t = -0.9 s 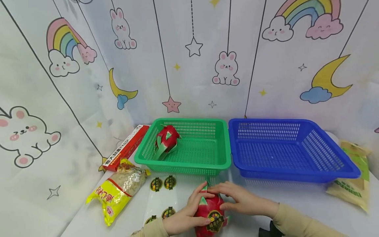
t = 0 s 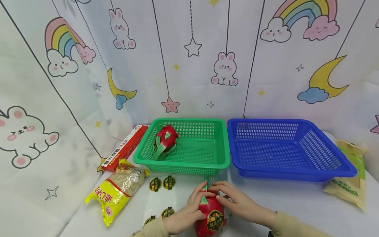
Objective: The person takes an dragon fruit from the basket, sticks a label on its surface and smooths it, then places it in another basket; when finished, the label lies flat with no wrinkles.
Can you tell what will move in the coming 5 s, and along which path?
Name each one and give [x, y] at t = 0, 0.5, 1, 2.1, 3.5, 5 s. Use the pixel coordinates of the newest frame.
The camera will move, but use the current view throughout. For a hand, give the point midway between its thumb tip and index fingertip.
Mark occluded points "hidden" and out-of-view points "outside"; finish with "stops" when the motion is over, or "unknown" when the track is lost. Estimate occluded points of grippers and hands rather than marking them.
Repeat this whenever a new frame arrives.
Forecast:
red dragon fruit with round label: [210, 215] [213, 211] [214, 210] [240, 201] [277, 168] [259, 144]
left hand: [213, 207] [215, 205] [220, 208] [212, 192] [249, 187] [247, 172]
right hand: [213, 194] [215, 200] [213, 201] [239, 204] [277, 166] [254, 140]

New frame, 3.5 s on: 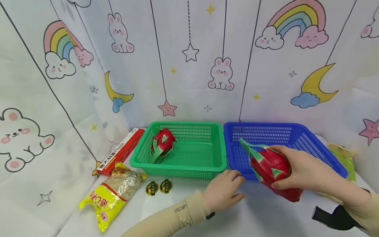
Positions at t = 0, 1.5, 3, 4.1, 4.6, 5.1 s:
red dragon fruit with round label: [273, 170] [254, 147] [251, 154] [248, 156] stops
left hand: [246, 188] [244, 174] stops
right hand: [272, 168] [250, 143] [246, 150] [242, 150] [242, 152] [243, 149]

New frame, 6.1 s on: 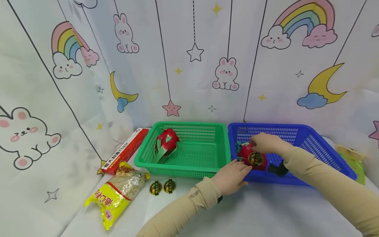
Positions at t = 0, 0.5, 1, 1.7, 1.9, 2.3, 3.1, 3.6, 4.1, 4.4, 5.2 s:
left hand: [252, 176] [248, 174] [246, 181] [243, 187] [242, 188] [238, 191] [222, 190] [220, 181] [216, 174] [213, 169] [207, 152]
right hand: [255, 150] [254, 150] [252, 157] [249, 166] [248, 171] [245, 180] [228, 183] [221, 178] [218, 175] stops

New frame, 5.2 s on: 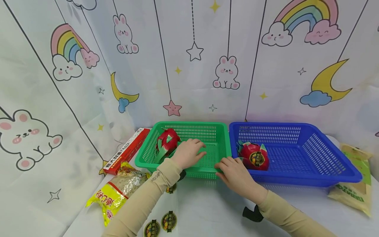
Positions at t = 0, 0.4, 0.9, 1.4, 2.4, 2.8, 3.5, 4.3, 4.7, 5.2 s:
red dragon fruit with green leaves: [168, 142] [168, 142] [168, 142] [168, 142] [174, 139] [175, 139] [178, 141] [187, 135] [189, 132] [194, 130]
left hand: [207, 152] [206, 143] [199, 136] [187, 133] [175, 138] [175, 140] [181, 144] [191, 138] [193, 135] [198, 133]

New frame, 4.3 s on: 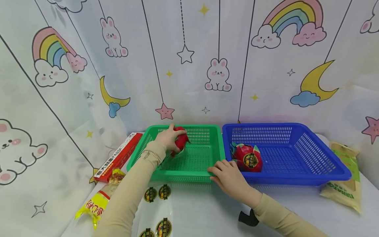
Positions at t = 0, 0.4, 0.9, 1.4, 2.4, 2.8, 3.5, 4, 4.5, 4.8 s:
red dragon fruit with green leaves: [178, 140] [179, 137] [183, 135] [183, 132] [186, 150] [185, 156] [190, 177] [197, 193] [202, 205] [206, 207]
left hand: [184, 141] [186, 138] [191, 136] [191, 133] [193, 151] [194, 158] [203, 180] [209, 198] [213, 207] [215, 207]
right hand: [210, 176] [210, 176] [210, 176] [210, 176] [210, 176] [210, 176] [212, 184] [210, 187] [215, 198] [217, 199]

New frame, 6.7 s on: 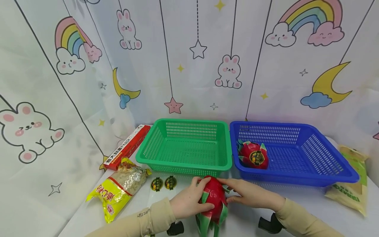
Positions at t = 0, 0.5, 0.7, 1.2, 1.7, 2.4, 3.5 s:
red dragon fruit with green leaves: [213, 199] [215, 201] [221, 208] [219, 212] stops
left hand: [214, 192] [218, 196] [220, 204] [215, 208] [211, 207] [182, 193] [157, 199]
right hand: [222, 191] [229, 184] [225, 183] [224, 194] [220, 199] [226, 206] [227, 208]

